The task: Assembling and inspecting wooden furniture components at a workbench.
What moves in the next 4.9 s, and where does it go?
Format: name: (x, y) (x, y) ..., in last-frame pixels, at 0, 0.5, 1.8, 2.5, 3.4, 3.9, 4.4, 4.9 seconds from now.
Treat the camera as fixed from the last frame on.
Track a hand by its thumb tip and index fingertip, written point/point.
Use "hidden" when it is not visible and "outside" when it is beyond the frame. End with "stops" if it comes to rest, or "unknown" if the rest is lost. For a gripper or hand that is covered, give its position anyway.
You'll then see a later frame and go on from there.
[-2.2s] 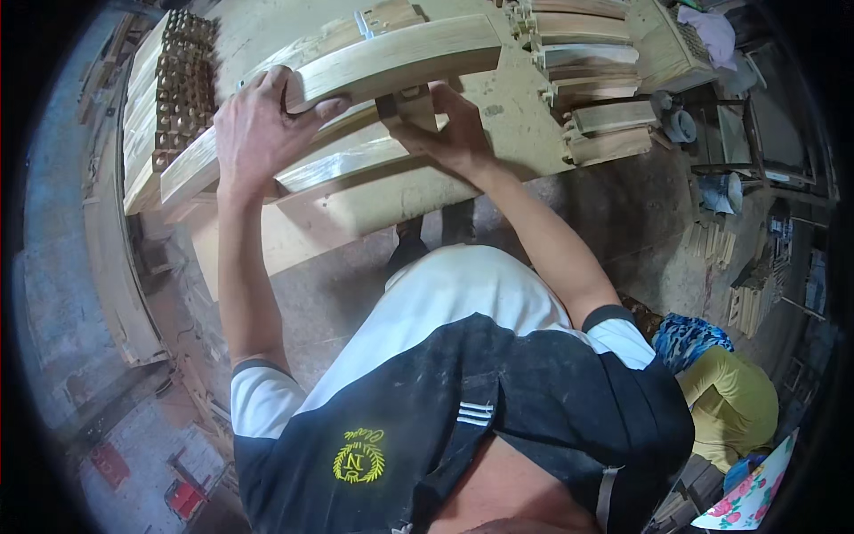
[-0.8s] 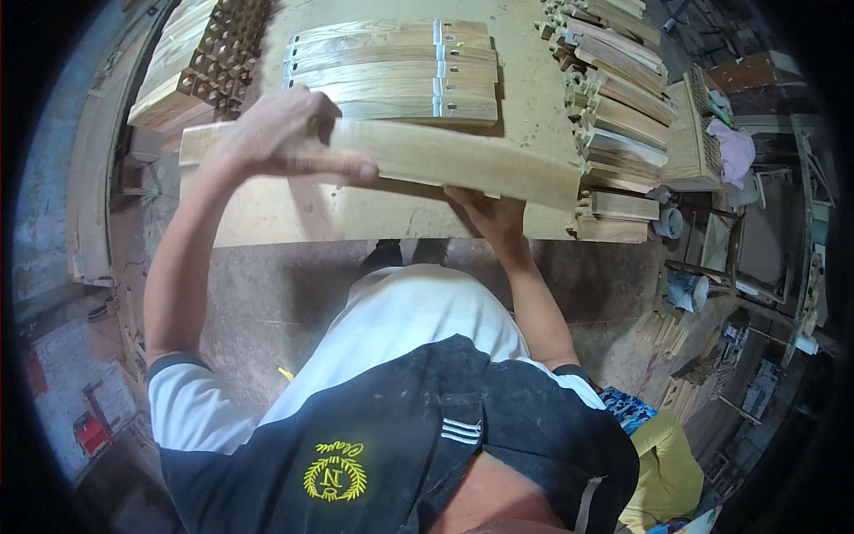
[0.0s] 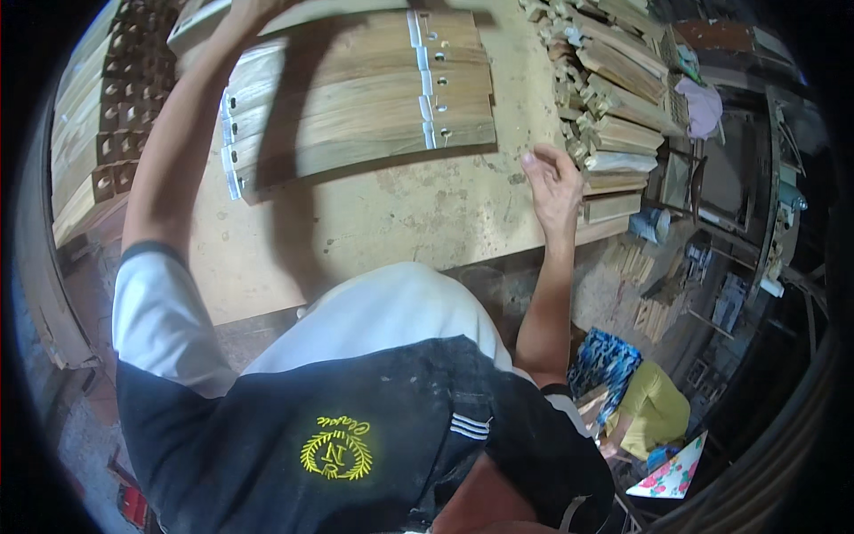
assembled wooden frame: (220, 16) outside hidden hidden hidden hidden hidden hidden
wide grooved wooden crosspiece: hidden hidden (694, 145) (522, 232) (512, 233) (496, 163) (492, 190) (458, 200)
left hand: outside (209, 136)/(202, 125) (287, 218)/(255, 190) (470, 151)/(506, 154) (520, 127)/(508, 130) (524, 103)/(496, 103) (526, 168)/(483, 143) (172, 156)/(141, 208)
right hand: (523, 156)/(534, 148) (469, 113)/(491, 107) (672, 131)/(684, 116) (515, 249)/(530, 207) (485, 228)/(486, 195) (459, 161)/(460, 140) (469, 170)/(467, 155) (508, 248)/(515, 233)

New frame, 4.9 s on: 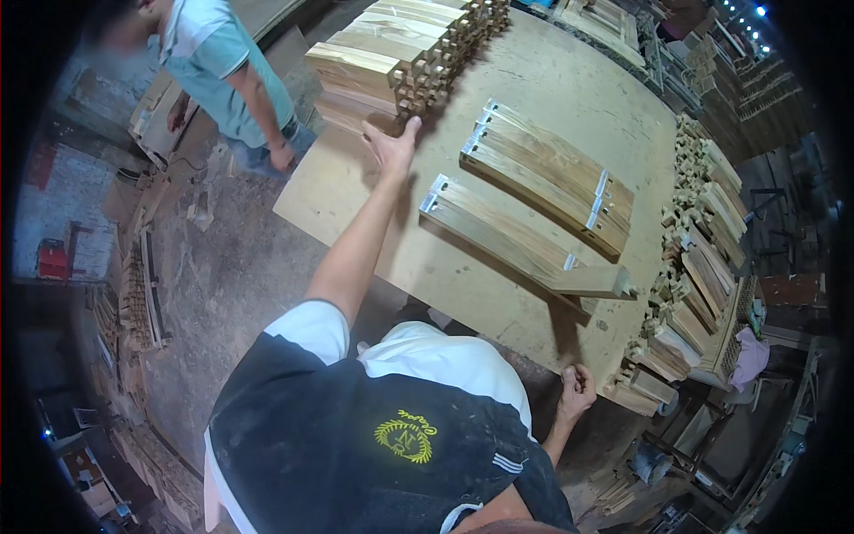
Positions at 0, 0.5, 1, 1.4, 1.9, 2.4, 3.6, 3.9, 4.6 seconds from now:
long curved wooden rail: (512, 231) (512, 231) (512, 231) (512, 231) (512, 231) (512, 231) (554, 192) (552, 213) (565, 229)
short tenoned wooden crosspiece: (350, 123) (332, 121) (452, 174) (489, 181) (446, 167) (454, 176) (440, 188) stops
left hand: (417, 122)/(359, 124) (356, 138)/(354, 140) (412, 221)/(406, 186) (394, 211)/(385, 180) (446, 163)/(449, 130) (462, 173)/(459, 148) (399, 118)/(437, 124) (378, 138)/(419, 115) (400, 143)/(407, 118)
right hand: (567, 370)/(577, 364) (525, 291)/(536, 277) (424, 209)/(444, 176) (464, 206)/(485, 184) (441, 209)/(449, 185) (439, 219)/(452, 185) (686, 298)/(677, 283) (695, 307)/(695, 301) (678, 314)/(682, 303)

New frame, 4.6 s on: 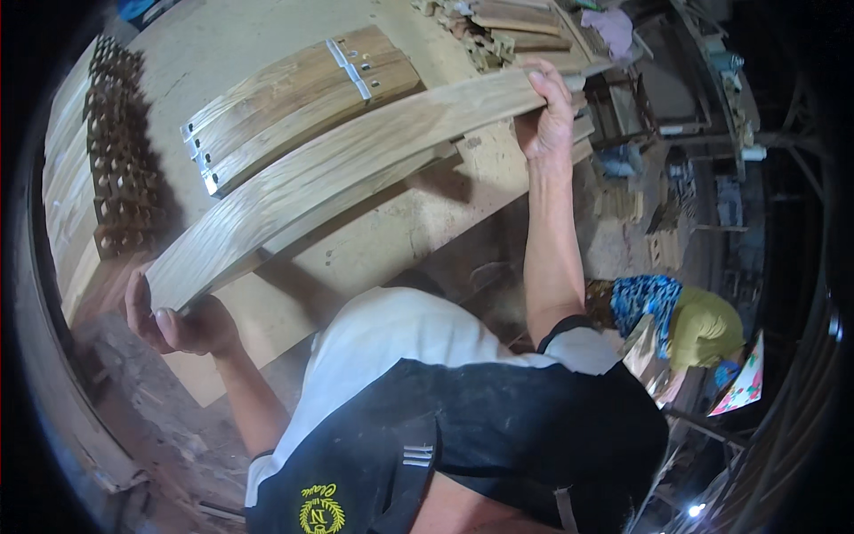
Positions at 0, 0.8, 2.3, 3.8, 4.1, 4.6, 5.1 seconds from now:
long curved wooden rail: (360, 198) (337, 201) hidden (245, 29) stops
long curved wooden rail: (340, 154) (351, 114) (360, 128) hidden outside stops
long curved wooden rail: (307, 125) (307, 125) (307, 125) (322, 160) (359, 211) (337, 198) (337, 198)
long curved wooden rail: (300, 107) (300, 107) (300, 107) (310, 140) (342, 180) (323, 174) (323, 174)
wide grooved wooden crosspiece: (451, 144) (439, 136) (486, 133) hidden hidden outside outside
short tenoned wooden crosspiece: (237, 264) (202, 278) hidden (165, 47) stops
left hand: (161, 309)/(139, 286) (404, 139)/(347, 138) (417, 150)/(325, 149) (212, 208)/(221, 198) (226, 281)/(223, 271) (199, 218)/(201, 213) (216, 227)/(181, 215)
right hand: (533, 78)/(524, 64) (407, 152)/(422, 107) (406, 137)/(426, 86) (413, 90)/(418, 97) (456, 135)/(464, 129) (417, 103)/(428, 95) outside/(545, 3)

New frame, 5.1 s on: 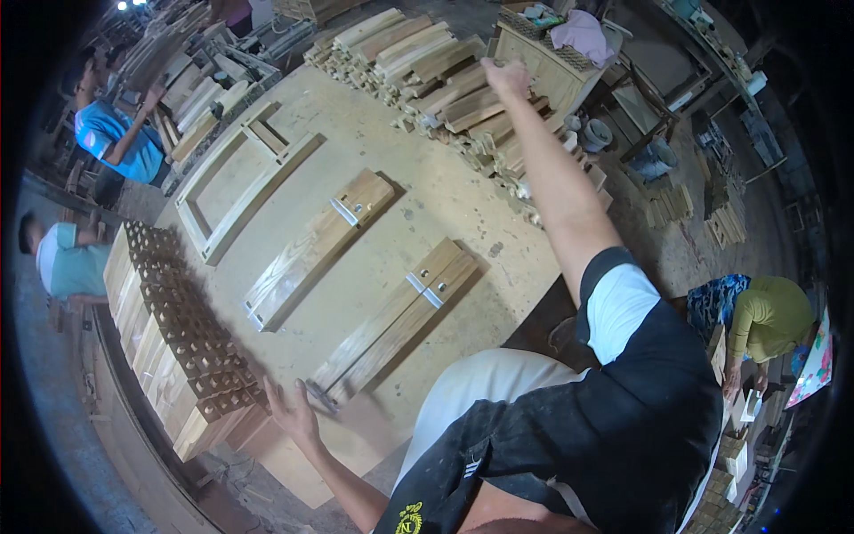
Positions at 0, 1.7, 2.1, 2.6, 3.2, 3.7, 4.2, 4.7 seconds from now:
wide grooved wooden crosspiece: (470, 96) (439, 267) (453, 266) (451, 274) (441, 295) stops
short tenoned wooden crosspiece: hidden hidden hidden hidden (246, 438) (243, 440) (317, 447) (308, 428)
left hand: (298, 384)/(266, 377) (414, 223)/(403, 217) (433, 240)/(427, 243) (453, 255)/(432, 252) (264, 403)/(246, 435) (256, 434)/(243, 445) (340, 459)/(315, 441) (305, 451)/(276, 408)
right hand: (484, 62)/(503, 66) (438, 272)/(430, 260) (451, 280)/(439, 270) (452, 277)/(444, 269) (488, 321)/(486, 308) (413, 364)/(407, 350) (394, 383)/(383, 373) (342, 414)/(315, 398)

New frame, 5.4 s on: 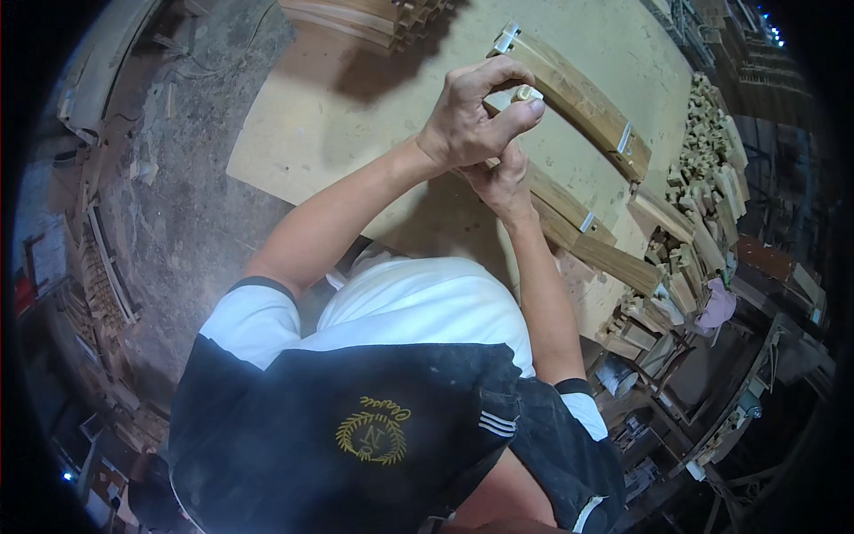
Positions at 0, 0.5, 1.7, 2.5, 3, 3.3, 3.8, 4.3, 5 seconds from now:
long curved wooden rail: (554, 224) (554, 224) (554, 224) (554, 224) (554, 224) (554, 224) (578, 267) (660, 88) (680, 60)
long curved wooden rail: (560, 200) (560, 200) (615, 192) (616, 234) (577, 179) (612, 213) (572, 313) (640, 116) (618, 50)
wide grooved wooden crosspiece: (618, 264) (618, 264) (618, 264) (618, 264) (618, 264) (618, 264) (612, 304) (688, 135) (674, 70)
short tenoned wooden crosspiece: (507, 117) (481, 153) (454, 141) (454, 141) (454, 141) (454, 141) (499, 61) (536, 1) outside
left hand: (533, 106)/(531, 80) (509, 165)/(513, 118) (398, 98)/(489, 70) (458, 124)/(487, 89) (622, 61)/(622, 6) (641, 228)/(585, 150) (509, 299)/(526, 260) (588, 90)/(601, 60) (497, 37)/(470, 42)
right hand: (459, 154)/(483, 120) (458, 174)/(479, 142) (714, 306)/(706, 282) (694, 305)/(696, 295) (685, 293)/(687, 282) (686, 287)/(682, 276) (632, 360)/(642, 337) (657, 291)/(662, 274) (646, 164)/(632, 173)

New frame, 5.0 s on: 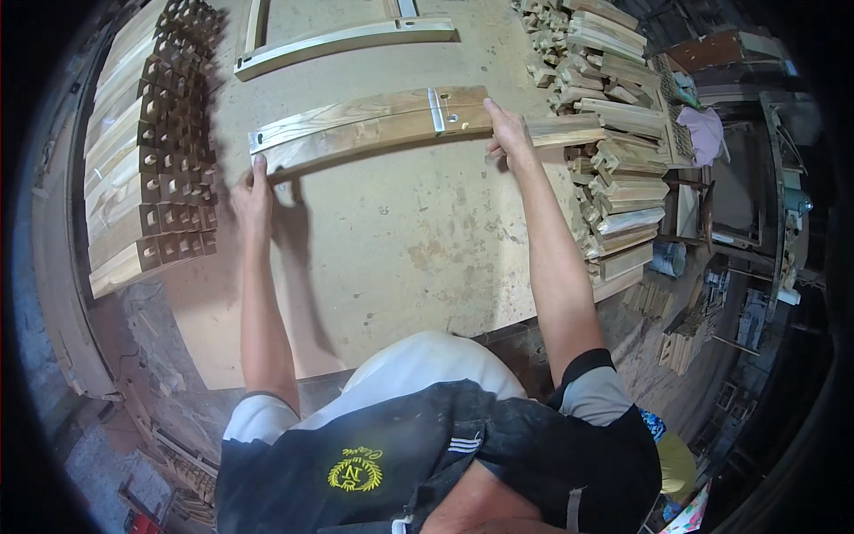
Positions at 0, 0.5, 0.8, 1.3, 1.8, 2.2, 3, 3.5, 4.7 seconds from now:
long curved wooden rail: (358, 2) outside outside outside hidden hidden hidden hidden hidden
long curved wooden rail: (374, 138) (374, 112) (390, 110) (382, 202) (362, 264) stops
long curved wooden rail: (370, 111) (370, 89) (387, 85) (376, 175) (354, 239) stops
wide grooved wooden crosspiece: (560, 131) (560, 131) (550, 134) (543, 207) (568, 295) (562, 318) (532, 322) (509, 350) (376, 414)
left hand: (254, 158)/(254, 170) (249, 105)/(234, 124) (372, 112)/(348, 52) (384, 212)/(359, 157) (482, 281)/(446, 202) (538, 348)/(561, 298) (481, 214)/(463, 208) (495, 225)/(464, 206) (203, 309)/(164, 304)
right hand: (487, 104)/(490, 118) (480, 61)/(484, 79) (561, 134)/(573, 144) (561, 201)/(534, 188) (562, 267)/(535, 266) (538, 264)/(513, 268) (544, 284)/(536, 294) (608, 413)/(600, 384) (239, 375)/(224, 293)

